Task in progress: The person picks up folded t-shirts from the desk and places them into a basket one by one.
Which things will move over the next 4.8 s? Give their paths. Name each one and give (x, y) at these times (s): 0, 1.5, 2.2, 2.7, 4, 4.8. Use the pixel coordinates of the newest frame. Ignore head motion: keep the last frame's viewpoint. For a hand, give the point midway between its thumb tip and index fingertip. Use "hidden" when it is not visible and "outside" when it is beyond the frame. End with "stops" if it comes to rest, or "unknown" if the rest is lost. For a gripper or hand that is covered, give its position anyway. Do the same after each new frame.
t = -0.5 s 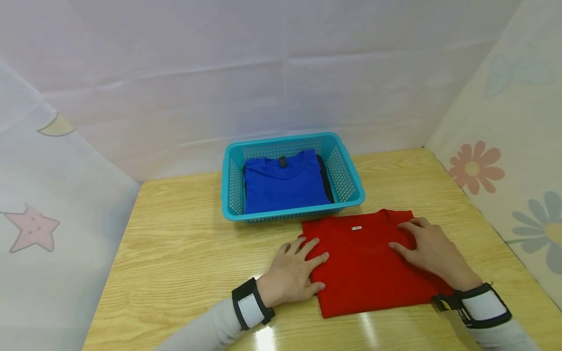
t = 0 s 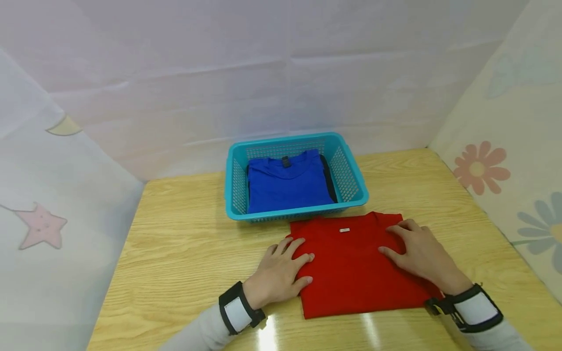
folded red t-shirt: (358, 264) (316, 276) (307, 277) (307, 277) (307, 283) (307, 277)
left hand: (319, 269) (276, 280) (262, 253) (259, 252) (265, 267) (257, 257)
right hand: (391, 241) (357, 255) (353, 246) (359, 237) (358, 256) (362, 249)

